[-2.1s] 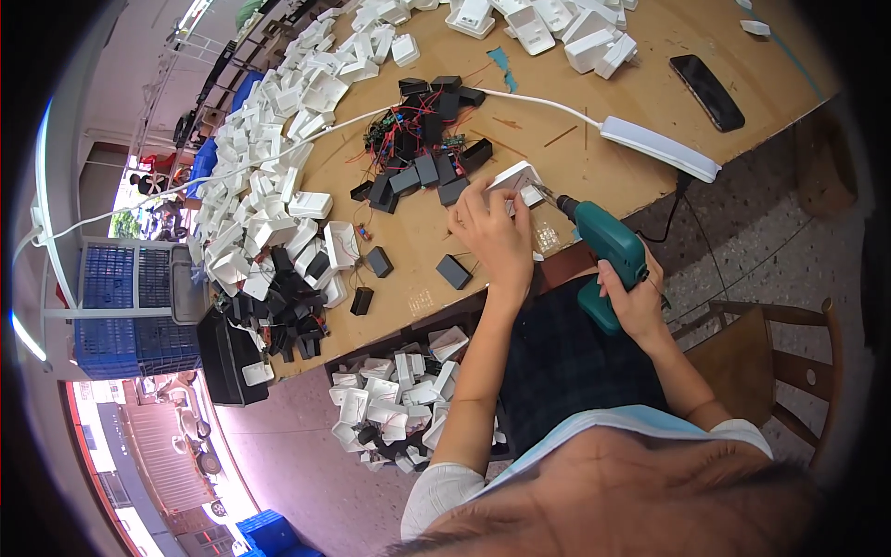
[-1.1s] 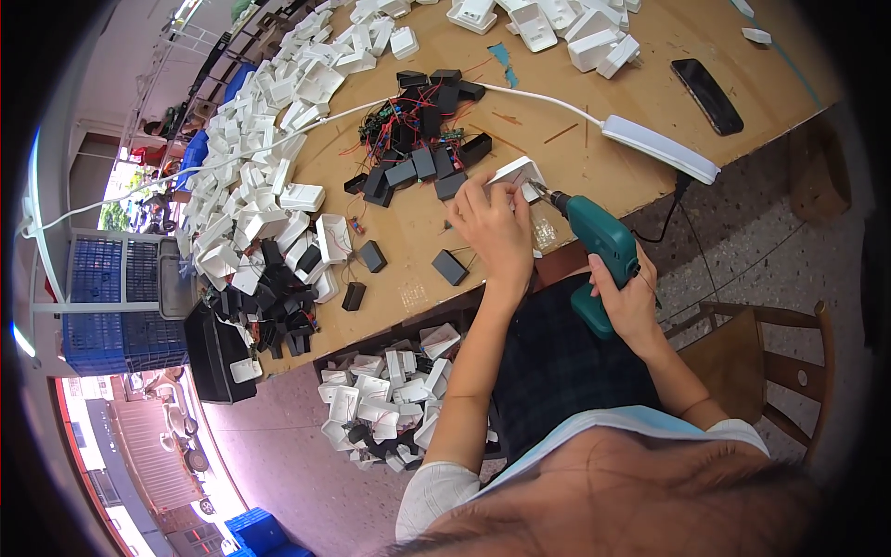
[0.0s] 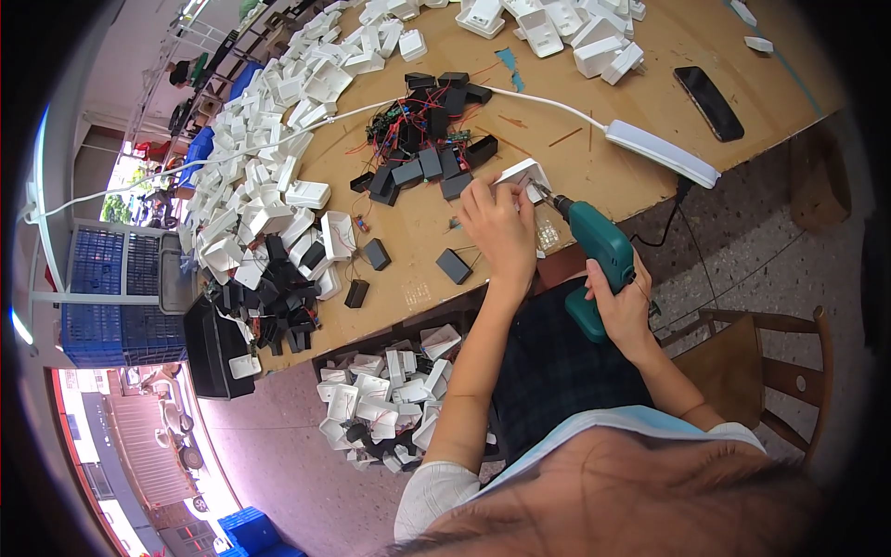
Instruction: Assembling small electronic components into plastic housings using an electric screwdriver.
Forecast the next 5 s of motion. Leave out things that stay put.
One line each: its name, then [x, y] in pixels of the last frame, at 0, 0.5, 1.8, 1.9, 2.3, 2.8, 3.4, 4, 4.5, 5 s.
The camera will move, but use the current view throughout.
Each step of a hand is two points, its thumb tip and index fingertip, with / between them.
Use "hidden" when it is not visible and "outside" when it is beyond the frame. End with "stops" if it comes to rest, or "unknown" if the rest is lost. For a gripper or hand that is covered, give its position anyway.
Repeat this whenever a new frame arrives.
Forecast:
green soldering gun: [601, 241] [608, 243] [670, 251] [678, 247] [666, 219] [653, 212] [678, 220] [668, 228] [673, 245] [678, 252]
white plastic housing: [523, 180] hidden [488, 174] [431, 166] [178, 222] hidden hidden hidden hidden hidden
white plastic housing: [480, 15] [480, 15] [480, 15] [480, 15] [480, 15] [480, 15] [480, 15] [448, 36] [507, 187] [498, 187]
right hand: [591, 260]/[596, 251] [597, 262]/[598, 257] [658, 272]/[648, 258] [668, 268]/[657, 254] [655, 241]/[646, 227] [645, 235]/[634, 221] [667, 241]/[652, 223] [658, 248]/[641, 230] [664, 271]/[645, 248] [669, 282]/[651, 257]

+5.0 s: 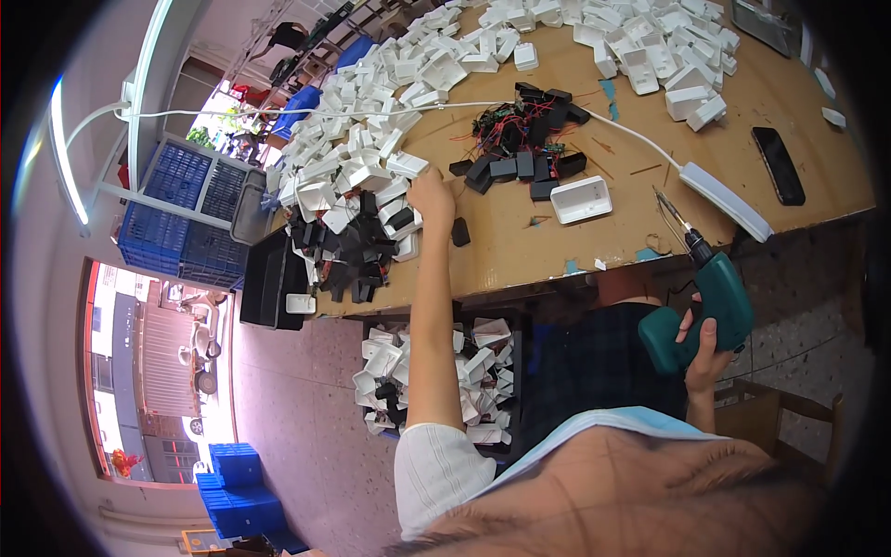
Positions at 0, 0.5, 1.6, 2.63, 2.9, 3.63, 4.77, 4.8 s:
green soldering gun: [723, 294] [710, 293] [658, 264] [655, 256] [654, 256] [653, 257] [665, 268] [668, 268]
black box component with wired circuit board: [461, 233] [464, 224] [512, 230] stops
left hand: [443, 179]/[434, 179] [511, 223]/[504, 217] [585, 204]/[580, 197] stops
right hand: [708, 318]/[699, 293] [698, 313]/[686, 294] [643, 281]/[649, 275] [644, 271]/[646, 268] [644, 269]/[646, 271] [642, 271]/[643, 272] [651, 284]/[651, 281] [653, 285]/[652, 282]

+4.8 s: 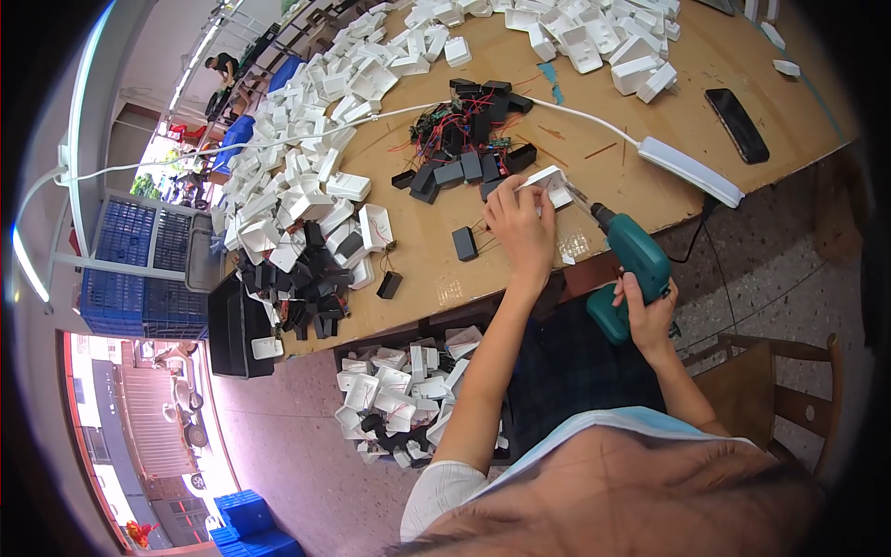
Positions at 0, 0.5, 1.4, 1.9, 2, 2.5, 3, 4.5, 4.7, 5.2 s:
green soldering gun: [638, 251] [677, 267] [676, 270] [675, 272] [677, 272] [667, 265] [635, 253] [624, 238] stops
left hand: [543, 197]/[537, 194] [490, 198]/[481, 192] [504, 239]/[494, 235] [549, 247]/[552, 241] [545, 250]/[548, 250] [548, 224]/[542, 222] [548, 200]/[540, 197] stops
right hand: [625, 271]/[623, 268] [663, 286]/[655, 276] unknown

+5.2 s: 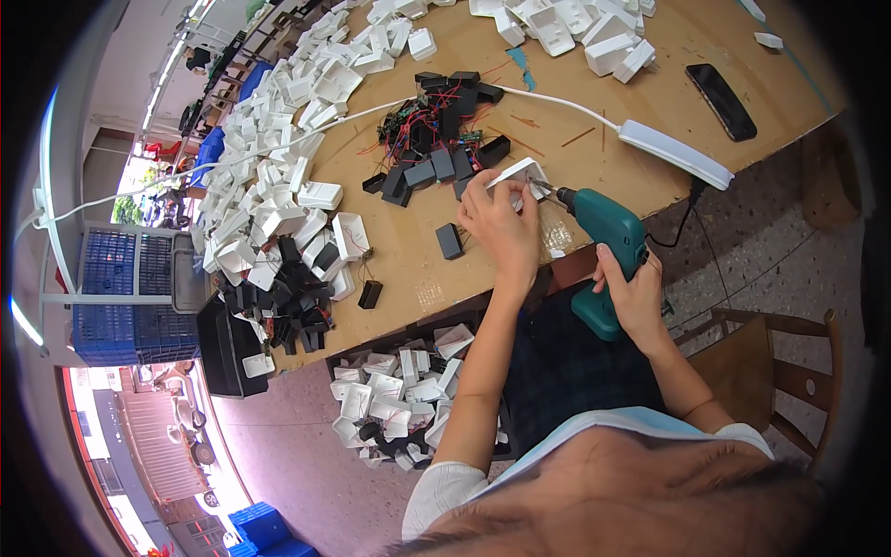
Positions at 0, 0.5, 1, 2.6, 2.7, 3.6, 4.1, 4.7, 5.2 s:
green soldering gun: [610, 227] [604, 229] [616, 234] [661, 151] [657, 149] [667, 149] [673, 157] [695, 185] [695, 189]
white plastic housing: [422, 45] [422, 45] [422, 45] [422, 45] [422, 45] [436, 49] [525, 197] [527, 190] [517, 180]
left hand: [524, 192]/[517, 190] [525, 191]/[517, 190] [526, 191]/[517, 188] [254, 195]/[217, 190] [251, 190]/[219, 181] [420, 64]/[410, 57] [517, 211]/[500, 189] [500, 194]/[492, 188] [412, 120]/[406, 122]
right hand: [603, 244]/[600, 259] [598, 246]/[598, 259] [608, 254]/[607, 250] [653, 177]/[647, 173] [649, 174]/[642, 164] [652, 170]/[641, 150] [664, 179]/[649, 166] [684, 206]/[671, 191] [682, 211]/[667, 196]

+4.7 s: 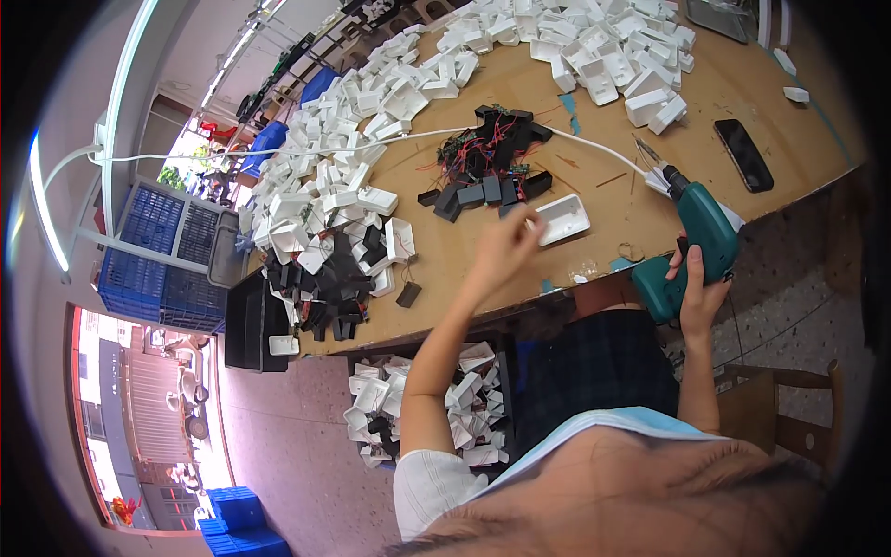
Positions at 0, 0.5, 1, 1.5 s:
green soldering gun: [706, 227] [706, 231] [707, 238] [708, 253]
black box component with wired circuit board: [429, 198] [429, 198] [436, 173] [481, 265]
left hand: [538, 222]/[532, 216] [468, 147]/[462, 148] [361, 153]/[371, 156] [549, 223]/[546, 220]
right hand: [694, 244]/[685, 232] [692, 249]/[681, 236] [692, 258]/[679, 242] [694, 274]/[683, 259]

